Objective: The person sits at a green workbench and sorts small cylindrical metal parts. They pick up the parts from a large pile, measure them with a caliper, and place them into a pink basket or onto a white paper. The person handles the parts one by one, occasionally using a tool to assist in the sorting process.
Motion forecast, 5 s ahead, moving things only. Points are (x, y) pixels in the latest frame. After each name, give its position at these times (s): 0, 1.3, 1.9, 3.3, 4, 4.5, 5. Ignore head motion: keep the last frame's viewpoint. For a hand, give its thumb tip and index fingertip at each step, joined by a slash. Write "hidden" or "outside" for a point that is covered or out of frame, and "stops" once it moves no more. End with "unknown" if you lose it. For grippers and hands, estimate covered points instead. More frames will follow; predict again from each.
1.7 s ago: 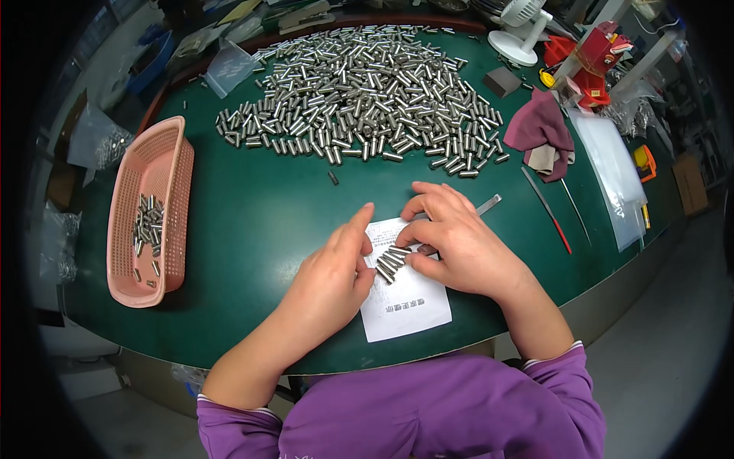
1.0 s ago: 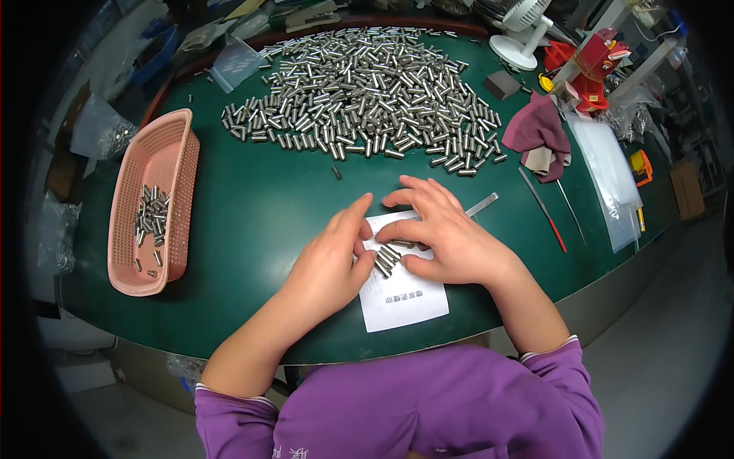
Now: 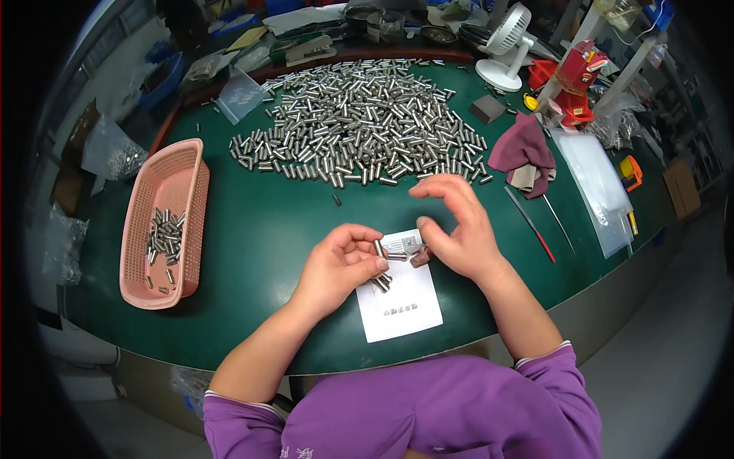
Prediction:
flat metal file with red handle: (531, 225) (389, 229) (390, 233) (377, 239) (396, 230) (427, 192) (407, 213)
small steel cylinder: (378, 249) (371, 231) (373, 236) (373, 234) (373, 231) (367, 227) (385, 257)
left hand: (381, 262)/(377, 238) (372, 242)/(369, 216) (374, 248)/(372, 222) (374, 245)/(369, 218) (370, 241)/(370, 215) (366, 238)/(365, 211) (384, 269)/(377, 250)
right hand: (427, 222)/(419, 194) (399, 225)/(410, 229) (398, 233)/(415, 237) (389, 234)/(403, 236) (401, 227)/(415, 230) (429, 192)/(438, 199) (406, 234)/(414, 228)

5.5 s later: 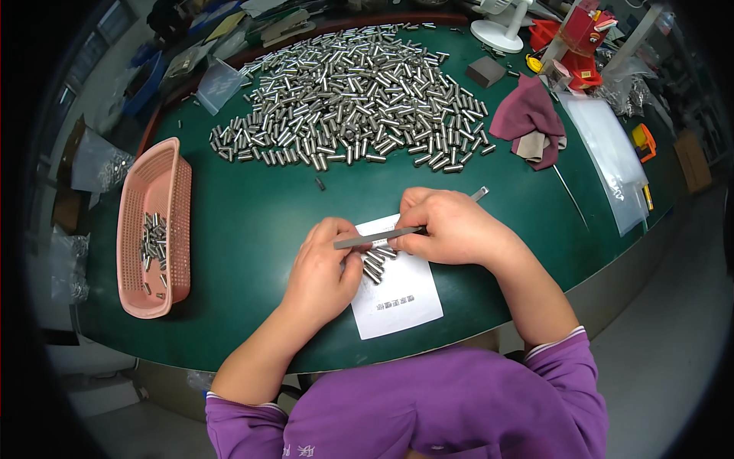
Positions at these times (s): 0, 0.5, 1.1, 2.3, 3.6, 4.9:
flat metal file with red handle: (388, 235) (386, 231) (385, 216) (396, 209) (402, 214) (390, 217)
small steel cylinder: (377, 257) (377, 257) (375, 261) (354, 225) (363, 228) (364, 232)
left hand: (353, 255)/(364, 247) (359, 261)/(362, 251) (377, 273)/(363, 249) (361, 238)/(344, 214) (369, 244)/(354, 217) (367, 247)/(352, 218)
right hand: (401, 245)/(403, 238) (400, 242)/(399, 235) (395, 229)/(401, 224) (406, 206)/(411, 210) (412, 212)/(414, 214) (405, 213)/(410, 211)

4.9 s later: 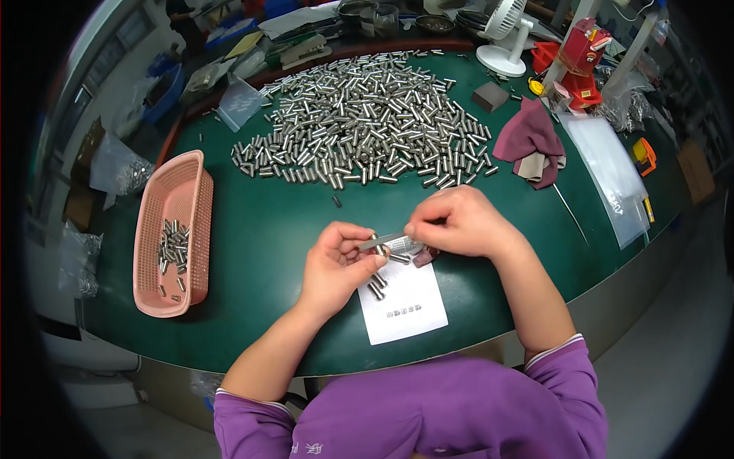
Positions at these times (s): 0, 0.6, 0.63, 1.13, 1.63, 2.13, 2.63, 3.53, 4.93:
flat metal file with red handle: (403, 233) (408, 229) (404, 233) (394, 246) (390, 252) (388, 250) (393, 241) stops
small steel cylinder: (378, 246) (389, 260) (389, 261) (389, 268) stops
small steel cylinder: (399, 258) (399, 258) (399, 258) (397, 262) (393, 267) (391, 271) (396, 262) stops
left hand: (381, 259)/(367, 232) (390, 273)/(378, 251) (389, 275)/(378, 253) (392, 285)/(377, 259) (382, 298)/(365, 264) (362, 296)/(371, 264) (369, 291)/(377, 260) (370, 285)/(378, 259) (390, 301)/(370, 266)
right hand: (417, 229)/(421, 227) (415, 243)/(409, 226) (415, 246)/(408, 230) (415, 250)/(396, 234) (413, 254)/(393, 238) (410, 252)/(389, 237) (417, 246)/(394, 230) stops

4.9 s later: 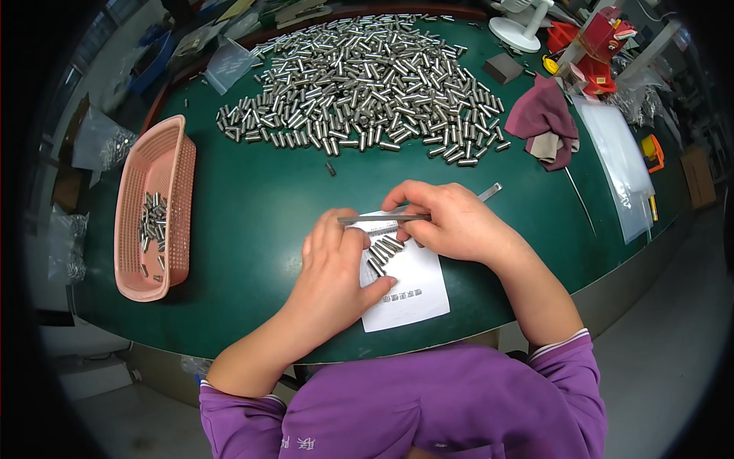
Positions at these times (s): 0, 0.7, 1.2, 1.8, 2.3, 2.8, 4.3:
flat metal file with red handle: (390, 218) (390, 218) (397, 208) (406, 210) (390, 225) (410, 216) (413, 184)
small steel cylinder: (384, 249) (384, 249) (381, 247) (365, 221) (373, 227) (375, 232) (388, 248)
left hand: (384, 282)/(364, 244) (391, 271)/(369, 238) (384, 258)/(371, 233) (365, 236)/(350, 211) (373, 243)/(358, 223) (376, 247)/(359, 228) (388, 264)/(376, 232)
right hand: (418, 223)/(394, 205) (417, 223)/(391, 206) (412, 219)/(398, 201) (416, 209)/(420, 212) (401, 222)/(404, 220) (413, 215)/(415, 218) (420, 183)/(428, 185)

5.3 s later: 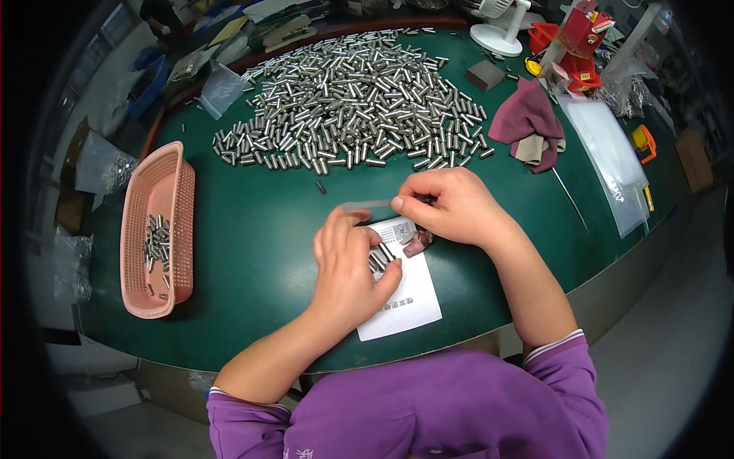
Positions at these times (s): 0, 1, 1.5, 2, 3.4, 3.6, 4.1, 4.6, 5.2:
small steel cylinder: (387, 252) (359, 232) (360, 231) (355, 228) (356, 233) stops
left hand: (388, 263)/(373, 241) (367, 244)/(346, 220) (368, 244)/(346, 222) (361, 241)/(343, 220) (356, 249)/(345, 225) (355, 250)/(345, 225) (355, 250)/(339, 234) stops
right hand: (400, 206)/(406, 205) (413, 200)/(418, 200) (410, 194)/(414, 191) (409, 197)/(412, 193) (408, 200)/(415, 198) stops

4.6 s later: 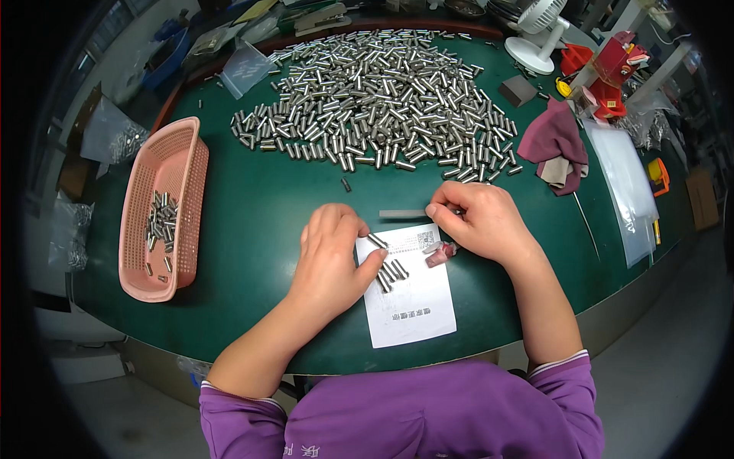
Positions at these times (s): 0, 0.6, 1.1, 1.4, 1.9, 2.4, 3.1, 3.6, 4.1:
flat metal file with red handle: (427, 212) (426, 213) (418, 231) (414, 238) (395, 246) (406, 236) (389, 246) (411, 234) (411, 229)
left hand: (374, 254)/(361, 234) (376, 252)/(362, 233) (372, 253)/(364, 232) (376, 255)/(374, 233) (378, 255)/(379, 235) (378, 253)/(376, 235) stops

